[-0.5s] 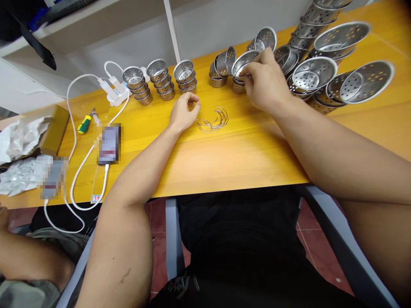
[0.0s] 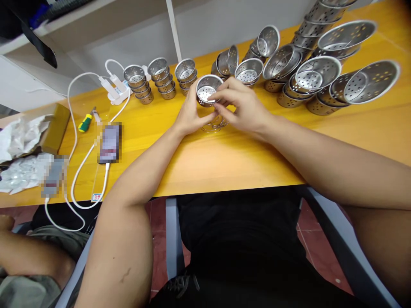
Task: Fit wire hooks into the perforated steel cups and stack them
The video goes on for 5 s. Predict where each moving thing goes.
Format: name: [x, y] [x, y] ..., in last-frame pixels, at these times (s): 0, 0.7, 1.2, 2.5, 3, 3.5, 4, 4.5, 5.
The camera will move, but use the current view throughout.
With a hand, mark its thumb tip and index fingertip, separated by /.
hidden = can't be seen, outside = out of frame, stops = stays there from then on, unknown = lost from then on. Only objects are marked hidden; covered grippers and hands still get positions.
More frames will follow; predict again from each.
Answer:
perforated steel cup: [209, 91] [207, 99] [207, 99] [195, 96] [202, 102] [204, 100] [205, 99] [191, 85] [187, 82]
short stack of perforated steel cups: [186, 75] [186, 75] [186, 75] [187, 74] [188, 81] [192, 81] [203, 79] [204, 95] [204, 95]
left hand: [215, 112]/[204, 76] [212, 111]/[210, 85] [213, 111]/[210, 85] [203, 106]/[194, 88] [213, 114]/[200, 99] [214, 112]/[200, 95] [211, 114]/[205, 88] [197, 98]/[189, 77] [192, 90]/[187, 79]
right hand: [209, 110]/[205, 101] [205, 114]/[206, 111] [206, 114]/[204, 102] [214, 120]/[218, 113] [213, 121]/[219, 113] [214, 120]/[220, 114] [209, 110]/[204, 80] [209, 111]/[205, 83] [207, 120]/[200, 88]

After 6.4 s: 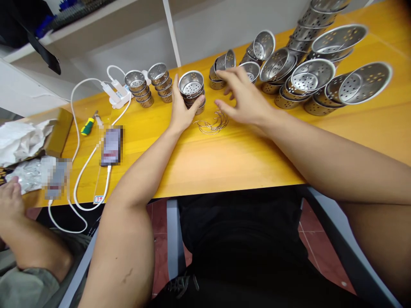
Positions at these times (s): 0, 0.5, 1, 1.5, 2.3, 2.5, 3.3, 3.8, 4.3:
perforated steel cup: [191, 85] [191, 74] [191, 74] [191, 74] [191, 74] [191, 74] [191, 74] [191, 74] [198, 80]
perforated steel cup: [250, 72] [242, 77] [205, 95] [208, 100] [207, 96] [208, 95] [206, 92] [178, 80] [177, 79]
short stack of perforated steel cups: [195, 103] [197, 95] [197, 95] [197, 95] [197, 95] [197, 95] [197, 95] [197, 95] [197, 99]
left hand: [201, 98]/[183, 72] [197, 95]/[177, 70] [216, 115]/[204, 79] [212, 119]/[210, 85] [211, 109]/[210, 80] [211, 108]/[210, 79] [208, 101]/[208, 76] [185, 88]/[179, 65] [186, 92]/[185, 66]
right hand: [211, 107]/[211, 75] [230, 84]/[234, 89] [207, 116]/[201, 112] [205, 123]/[203, 114] [206, 115]/[207, 100] [205, 115]/[209, 103] [220, 117]/[208, 89] [211, 130]/[210, 117] [208, 130]/[198, 99]

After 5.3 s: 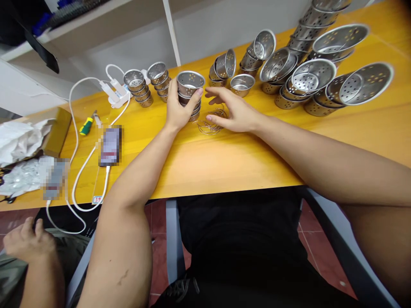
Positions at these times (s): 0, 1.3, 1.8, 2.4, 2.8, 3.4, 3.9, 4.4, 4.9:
perforated steel cup: [190, 97] [201, 92] [178, 71] stops
perforated steel cup: [190, 85] [201, 80] [175, 62] stops
perforated steel cup: [242, 85] [242, 85] [242, 85] [224, 86] [204, 103] [207, 106] [205, 105] [208, 104] [209, 103]
short stack of perforated steel cups: [193, 111] [200, 105] [181, 86] stops
left hand: [197, 93]/[188, 80] [208, 111]/[190, 75] [194, 97]/[184, 93] [206, 110]/[199, 90] [213, 115]/[203, 83] [216, 123]/[208, 88] [214, 117]/[209, 87] [212, 116]/[211, 88] [216, 115]/[213, 89]
right hand: [205, 125]/[198, 91] [205, 122]/[206, 64] [217, 100]/[219, 68] [219, 99]/[224, 99] [207, 121]/[201, 116] [205, 125]/[198, 107] [204, 113]/[209, 109] [199, 116]/[212, 111] [204, 117]/[215, 111]

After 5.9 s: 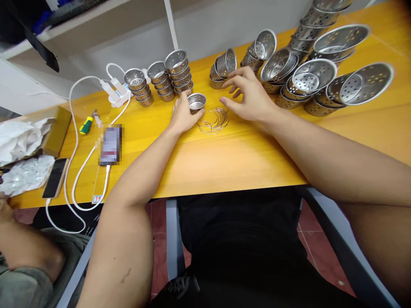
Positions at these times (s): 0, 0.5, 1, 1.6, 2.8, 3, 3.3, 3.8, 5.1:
perforated steel cup: [227, 62] [229, 62] [230, 62] [203, 95] [206, 96] [205, 96] [203, 98] [194, 93] [198, 97]
left hand: [201, 114]/[191, 92] [201, 115]/[193, 92] [203, 114]/[192, 91] [212, 109]/[203, 76] [206, 113]/[206, 86] [206, 114]/[205, 88] [204, 115]/[203, 89] [202, 101]/[188, 74] [203, 110]/[192, 87]
right hand: [216, 103]/[218, 93] [215, 105]/[214, 84] [214, 104]/[211, 81] [206, 124]/[198, 103] [213, 111]/[204, 106] [215, 109]/[214, 108] [213, 110]/[215, 108] [215, 112]/[212, 107] [219, 110]/[221, 97]

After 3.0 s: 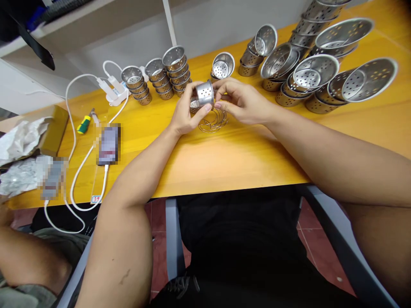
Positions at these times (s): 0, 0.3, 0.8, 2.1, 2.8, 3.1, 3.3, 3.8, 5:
perforated steel cup: [204, 94] [202, 96] [193, 91] [197, 95] [197, 95] [197, 95] [197, 95] [197, 95] [194, 93]
left hand: [205, 112]/[204, 85] [203, 113]/[202, 86] [201, 98]/[186, 72] [202, 108]/[191, 85] [202, 103]/[193, 83] [201, 103]/[192, 82] [202, 104]/[192, 82] [202, 103]/[191, 83] [206, 103]/[193, 74]
right hand: [214, 107]/[213, 106] [212, 108]/[214, 106] [214, 110]/[211, 105] [219, 108]/[221, 95] [215, 111]/[216, 101] [213, 111]/[216, 95] [216, 106]/[220, 87] [215, 106]/[218, 85] unknown

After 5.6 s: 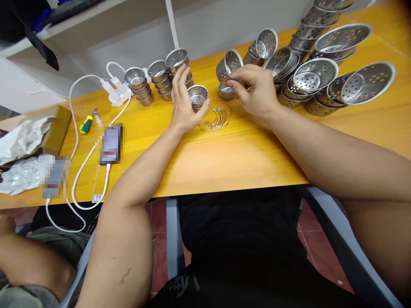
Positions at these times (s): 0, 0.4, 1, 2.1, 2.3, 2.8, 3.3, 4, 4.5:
perforated steel cup: [230, 65] [209, 94] [210, 102] [215, 104] [214, 103] [215, 102] [208, 96] [195, 88] [199, 89]
left hand: [209, 102]/[190, 66] [212, 115]/[207, 81] [214, 122]/[210, 86] [218, 124]/[216, 89] [217, 121]/[214, 88] [218, 122]/[215, 90] [214, 111]/[205, 81] [201, 99]/[189, 72] [201, 100]/[193, 74]
right hand: [226, 84]/[220, 87] [206, 117]/[201, 105] [212, 117]/[201, 91] [211, 96]/[209, 95] [212, 94]/[207, 94] [213, 95]/[208, 94] [232, 72]/[226, 63] [212, 113]/[209, 104] [208, 119]/[198, 91]

